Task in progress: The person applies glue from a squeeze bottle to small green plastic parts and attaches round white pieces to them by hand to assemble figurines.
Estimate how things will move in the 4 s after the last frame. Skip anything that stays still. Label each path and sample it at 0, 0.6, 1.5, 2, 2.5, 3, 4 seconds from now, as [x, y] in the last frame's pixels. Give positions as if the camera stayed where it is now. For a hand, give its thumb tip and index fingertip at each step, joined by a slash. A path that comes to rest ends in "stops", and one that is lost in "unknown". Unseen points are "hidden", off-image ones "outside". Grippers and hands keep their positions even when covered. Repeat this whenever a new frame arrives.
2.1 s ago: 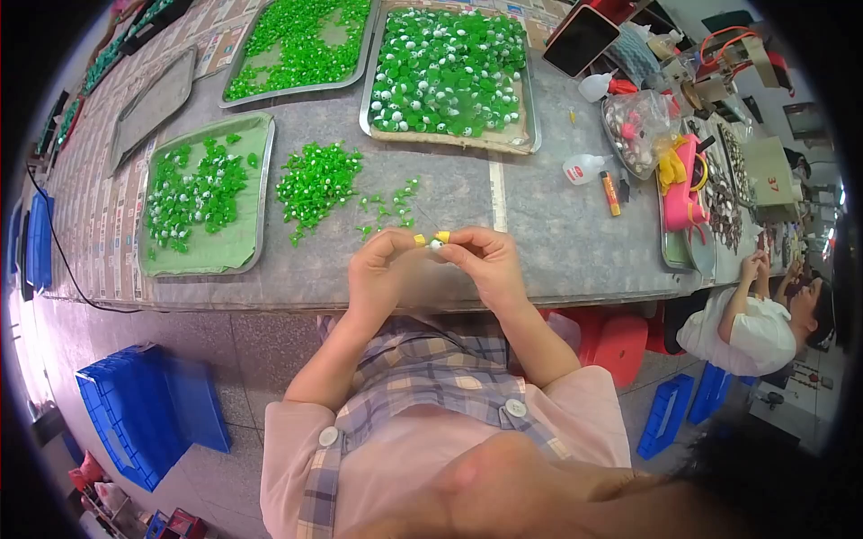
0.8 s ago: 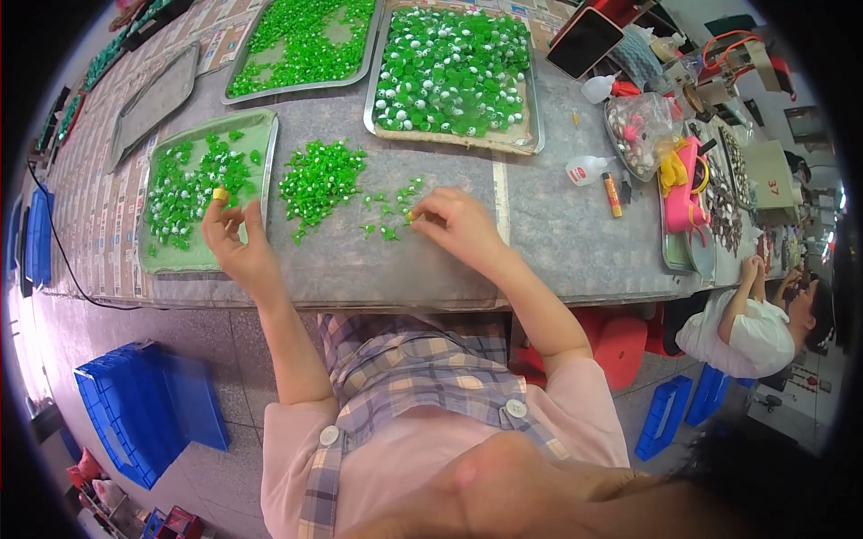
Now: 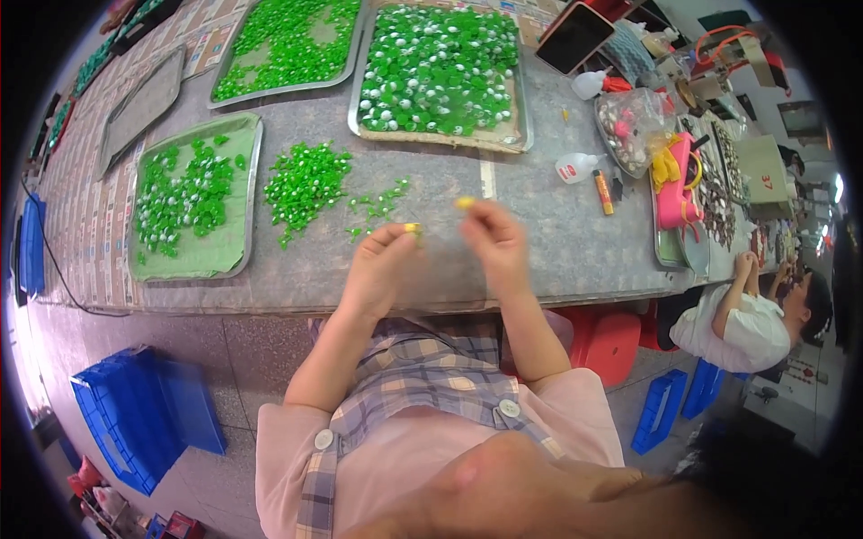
white squeeze glue bottle: [576, 167] [548, 190] [490, 248] [489, 247] [493, 239] [525, 214] [573, 176]
small green plastic part: [418, 234] [400, 233] [400, 234] [402, 234] [400, 235] [398, 235] [391, 226]
left hand: [407, 236]/[414, 228] [387, 231]/[389, 224] [392, 235]/[394, 228] [391, 232]/[394, 229] [387, 232]/[396, 234] [389, 238]/[388, 228] [384, 228]/[383, 218]
right hand: [470, 220]/[469, 210] [539, 194]/[548, 175] [477, 260]/[505, 233] [472, 257]/[501, 230] [484, 246]/[508, 228] unknown

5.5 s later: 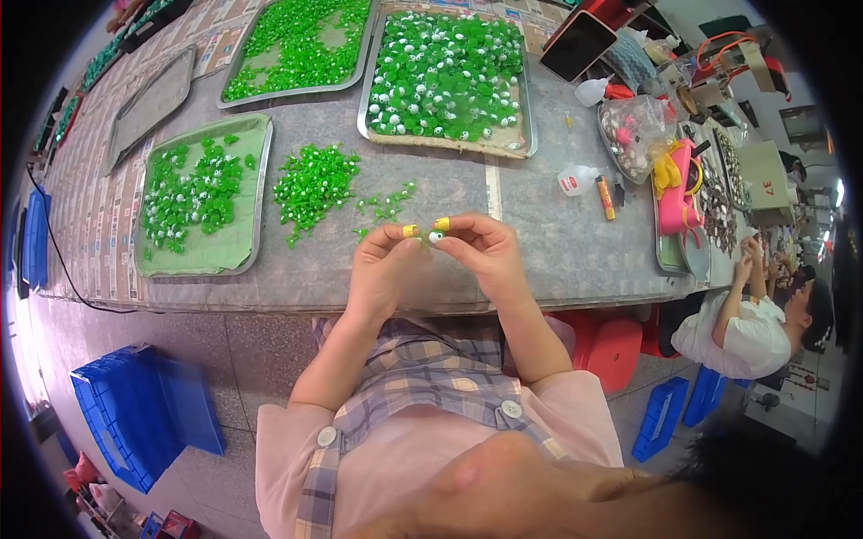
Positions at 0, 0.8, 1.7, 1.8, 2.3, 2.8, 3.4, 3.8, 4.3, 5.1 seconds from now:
white squeeze glue bottle: [577, 179] [577, 179] [577, 179] [577, 179] [577, 179] [577, 179] [518, 222] [498, 245] stops
small green plastic part: [422, 239] [426, 248] [395, 240] [290, 200] hidden hidden hidden hidden hidden hidden
round white figurine piece: [436, 236] [434, 248] [401, 238] [299, 194] hidden hidden hidden hidden hidden hidden
left hand: [412, 240]/[414, 233] [416, 253]/[415, 249] [381, 246]/[376, 241] [292, 209]/[277, 201] [378, 220]/[373, 208] [389, 223]/[397, 214] [392, 233]/[398, 232] stops
right hand: [445, 243]/[442, 226] [444, 254]/[441, 237] [425, 232]/[417, 221] [429, 188]/[424, 171] [434, 200]/[439, 191] [603, 185]/[613, 189] [508, 239]/[525, 215] [488, 256]/[510, 231] unknown

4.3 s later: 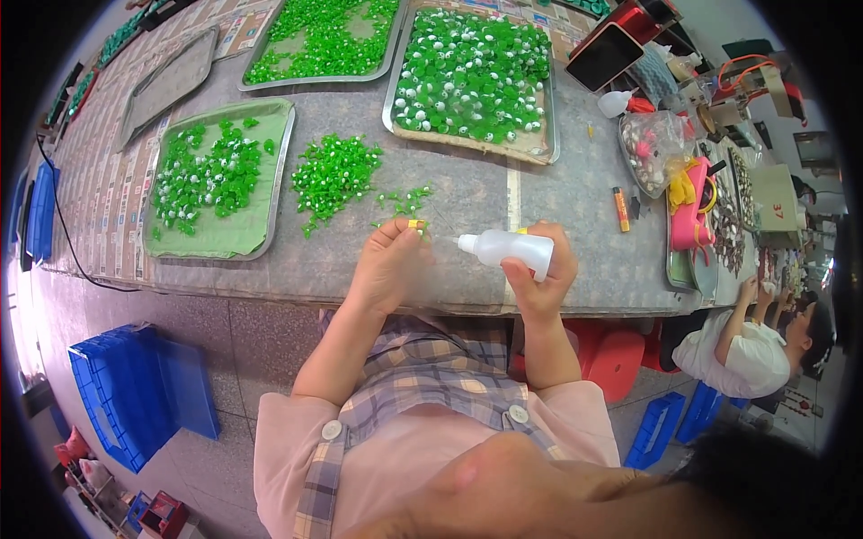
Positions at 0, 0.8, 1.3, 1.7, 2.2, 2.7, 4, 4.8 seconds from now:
white squeeze glue bottle: [523, 249] [526, 249] [515, 249] [583, 197] [590, 192] [606, 187] stops
small green plastic part: [423, 232] [424, 231] [416, 228] [411, 226] [414, 225] [409, 222] [402, 216] [447, 232]

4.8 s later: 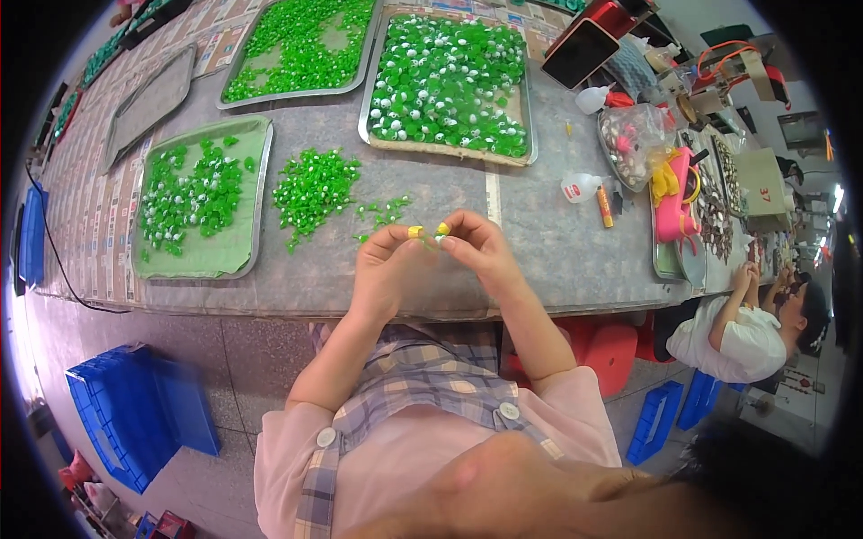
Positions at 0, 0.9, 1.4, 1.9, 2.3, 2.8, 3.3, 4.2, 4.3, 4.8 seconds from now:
white squeeze glue bottle: [580, 187] [580, 187] [580, 187] [580, 187] [580, 187] [580, 187] [580, 187] [526, 250] [520, 249] [501, 258]
small green plastic part: [426, 241] [419, 248] [429, 256] [430, 261] [409, 257] hidden hidden hidden hidden hidden
round white figurine piece: [441, 239] [430, 247] [437, 258] [436, 260] [417, 255] hidden hidden hidden hidden hidden
left hand: [413, 239]/[417, 234] [412, 249]/[412, 243] [420, 265]/[417, 261] [422, 268]/[418, 261] [398, 262]/[392, 258] [289, 216]/[275, 205] [410, 242]/[414, 229] [402, 246]/[405, 239] stops
right hand: [446, 243]/[445, 237] [440, 253]/[439, 238] [446, 263]/[442, 251] [447, 260]/[437, 248] [431, 249]/[421, 240] [414, 197]/[420, 188] [532, 207]/[544, 201] [503, 263]/[531, 235] [502, 264]/[531, 234] [489, 267]/[513, 245]

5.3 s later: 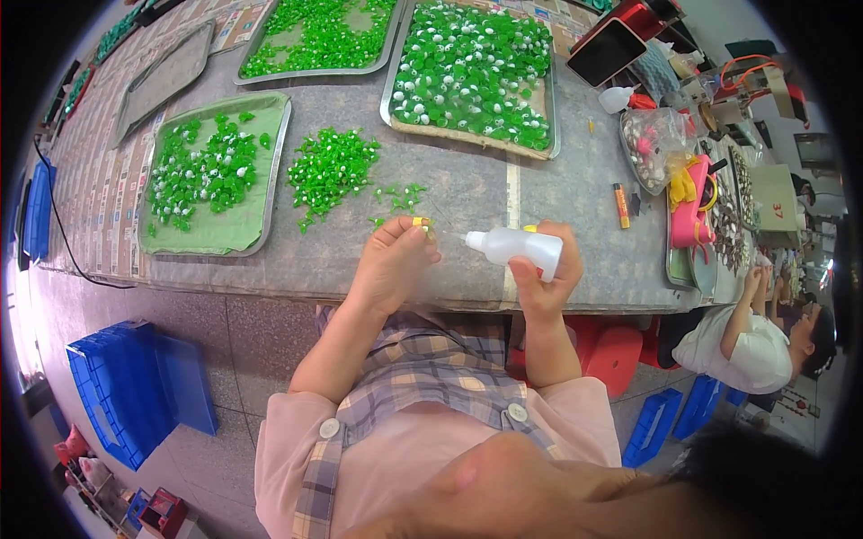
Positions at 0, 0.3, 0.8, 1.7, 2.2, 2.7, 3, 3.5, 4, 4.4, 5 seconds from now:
white squeeze glue bottle: [519, 249] [525, 245] [528, 249] [604, 181] stops
small green plastic part: [429, 229] [427, 227] [426, 229] [420, 224] [421, 223] [426, 225] [441, 232] [444, 240] [454, 246] [455, 250] [437, 245]
round white figurine piece: hidden hidden hidden hidden hidden [499, 182] [464, 230] [455, 238] [463, 245] [463, 249] [445, 243]
left hand: [418, 228]/[422, 226] [417, 227]/[419, 229] [419, 233]/[418, 222] [412, 227]/[412, 215] [412, 224]/[410, 214] [419, 228]/[417, 218] [434, 235]/[432, 225] [437, 243]/[436, 237] [444, 252]/[442, 247] [449, 257]/[447, 250] [428, 252]/[423, 245]
right hand: [509, 258]/[532, 236] [517, 253]/[537, 234] [523, 254]/[541, 239] [598, 188]/[607, 175] [541, 137]/[553, 124] [509, 180]/[503, 166] [473, 233]/[469, 219] [464, 243]/[461, 231] [473, 250]/[466, 233] [476, 251]/[465, 236] [456, 242]/[445, 231]

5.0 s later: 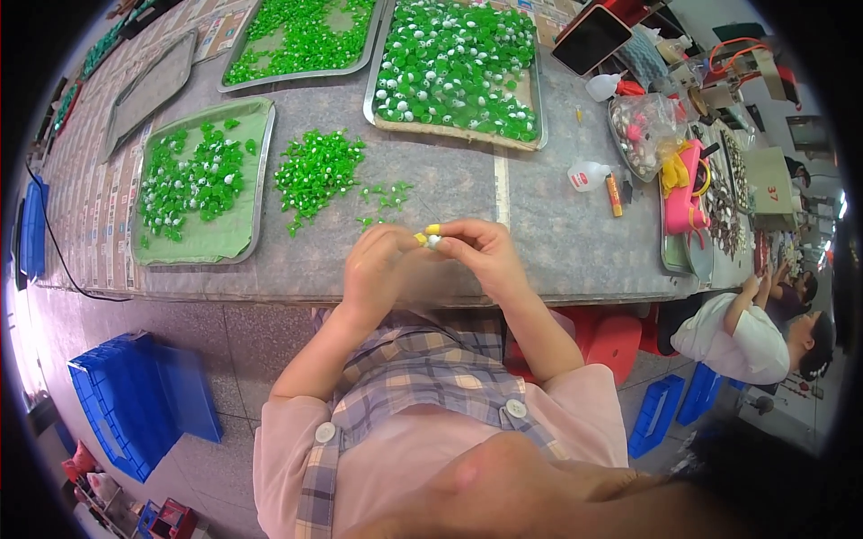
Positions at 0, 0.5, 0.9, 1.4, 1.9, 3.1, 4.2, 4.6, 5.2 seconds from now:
white squeeze glue bottle: [587, 175] [587, 175] [587, 175] [585, 175] [526, 232] [508, 236] [506, 238] [587, 177] [583, 173]
small green plastic part: hidden hidden [433, 235] [416, 222] [411, 229] [408, 226] [406, 226] [395, 224] [392, 218]
left hand: [417, 250]/[412, 243] [250, 196]/[234, 189] [420, 237]/[425, 223] [403, 221]/[412, 207] [401, 226]/[405, 223] [398, 224]/[401, 227] [400, 231]/[397, 218] [388, 224]/[386, 216] [386, 219]/[384, 211]
right hand: [445, 238]/[434, 228] [418, 184]/[424, 173] [442, 231]/[438, 233] [573, 175]/[589, 167] [504, 244]/[531, 219] [495, 242]/[520, 225] [494, 245]/[516, 227] [588, 177]/[591, 166] [611, 167]/[636, 164]

